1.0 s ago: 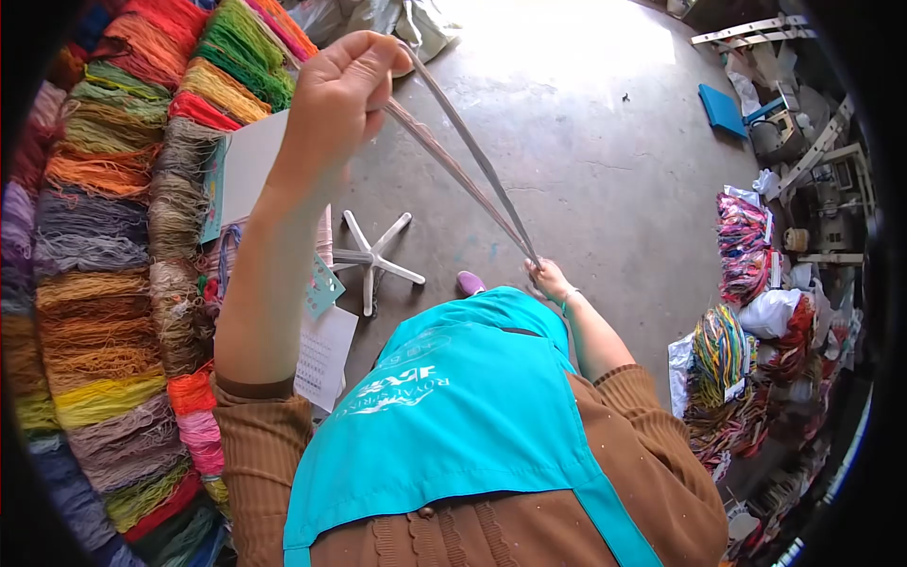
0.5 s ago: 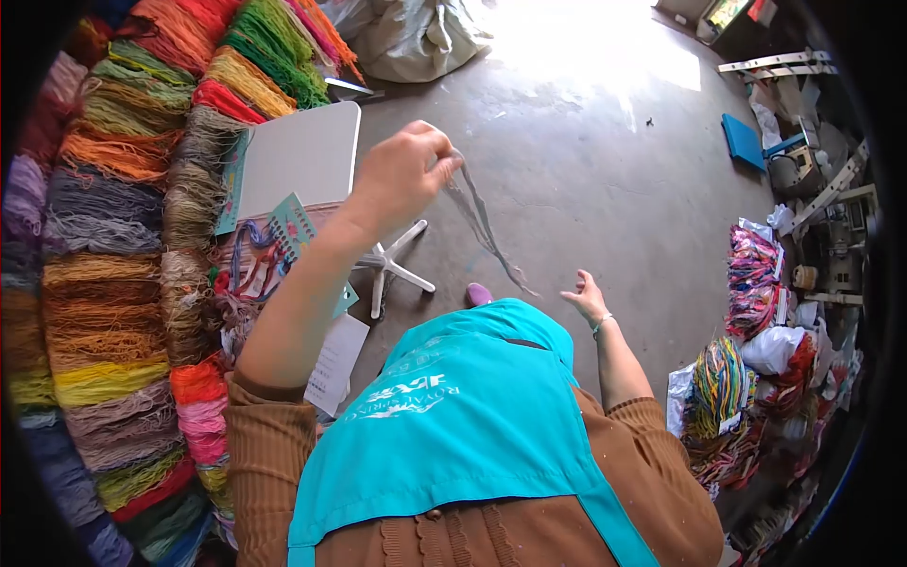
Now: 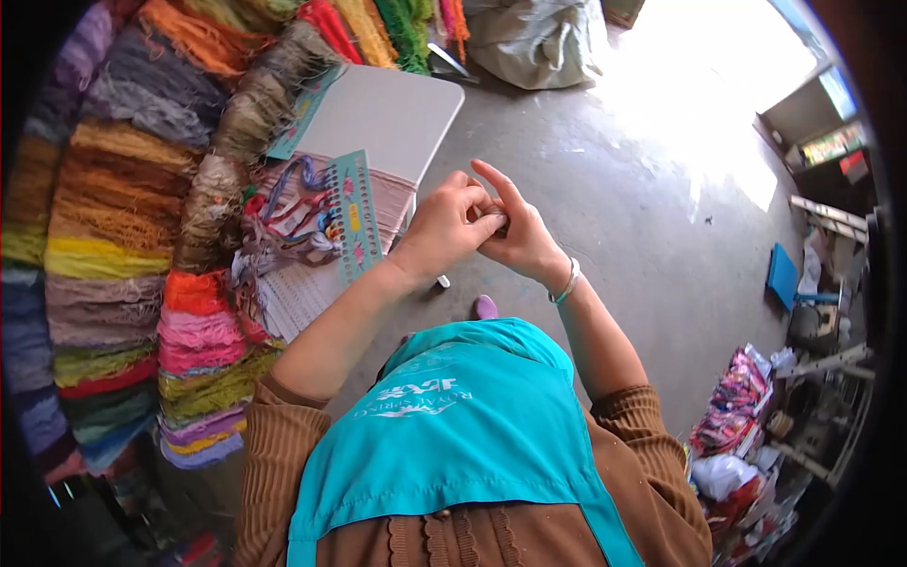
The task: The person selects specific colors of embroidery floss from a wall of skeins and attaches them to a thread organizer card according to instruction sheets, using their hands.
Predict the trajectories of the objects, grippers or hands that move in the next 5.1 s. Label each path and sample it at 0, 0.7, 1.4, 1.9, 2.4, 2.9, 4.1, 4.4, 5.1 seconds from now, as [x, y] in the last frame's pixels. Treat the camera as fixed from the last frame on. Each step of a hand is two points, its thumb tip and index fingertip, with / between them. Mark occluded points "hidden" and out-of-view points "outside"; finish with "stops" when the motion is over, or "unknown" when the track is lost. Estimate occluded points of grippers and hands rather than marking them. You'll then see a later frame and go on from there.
dusty mauve floss strand bundle: [496, 223] [357, 299] [338, 264] [342, 261] [328, 278] [327, 273] [328, 273] [326, 273] [334, 277]
left hand: [492, 222]/[486, 218] [359, 290]/[365, 292] [335, 270]/[343, 266] [343, 266]/[352, 267] [315, 284]/[320, 288] [317, 275]/[324, 282] [336, 283]/[336, 276] [331, 276]/[333, 280] [320, 280]/[336, 289]
right hand: [474, 240]/[479, 163] [366, 295]/[354, 285] [345, 258]/[350, 255] [349, 263]/[350, 256] [346, 269]/[347, 260] [340, 267]/[347, 258] [343, 252]/[345, 254] [345, 254]/[346, 253] [334, 276]/[346, 252]

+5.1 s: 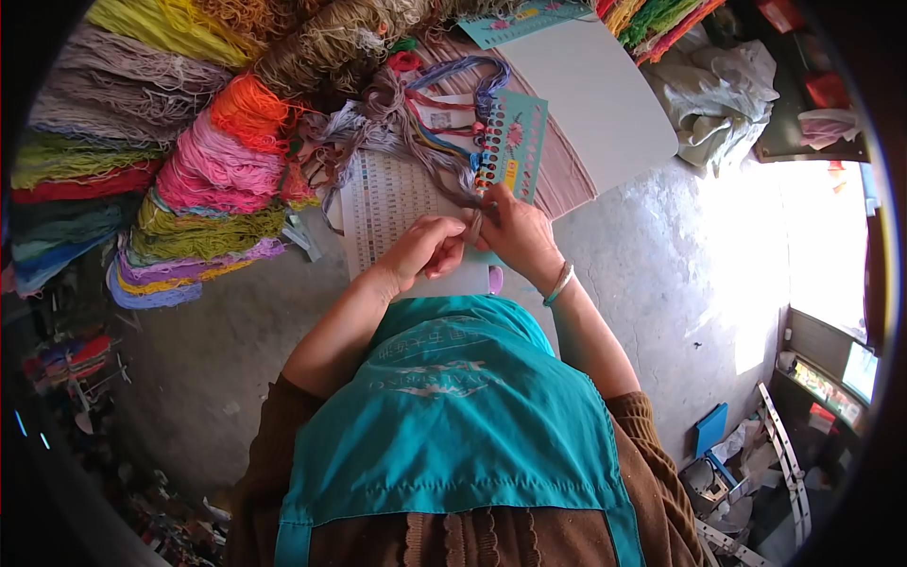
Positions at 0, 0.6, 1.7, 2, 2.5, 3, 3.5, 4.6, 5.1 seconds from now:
dusty mauve floss strand bundle: [473, 227] [475, 221] [413, 228] [417, 223] [425, 226] [427, 227] [391, 233] [413, 182] [440, 159]
teal thread organizer card with floss: [510, 172] [502, 172] [504, 171] [501, 170] [504, 167] [501, 168] [497, 168] [469, 116] [460, 111]
white printed instruction sheet: [397, 217] [397, 217] [397, 217] [397, 217] [397, 217] [397, 217] [397, 217] [373, 245] [392, 237]
left hand: [465, 226]/[476, 249] [475, 225]/[482, 218] [401, 241]/[391, 218] [414, 234]/[407, 218] [410, 236]/[408, 221] [410, 235]/[408, 224] [347, 242]/[337, 233] [408, 201]/[402, 183] [447, 189]/[444, 185]
right hand: [468, 221]/[492, 203] [475, 222]/[488, 204] [480, 233]/[481, 217] [495, 230]/[497, 223] [496, 220]/[494, 210] [484, 230]/[481, 213] [480, 233]/[471, 218] [469, 192]/[457, 163] [474, 184]/[463, 161]

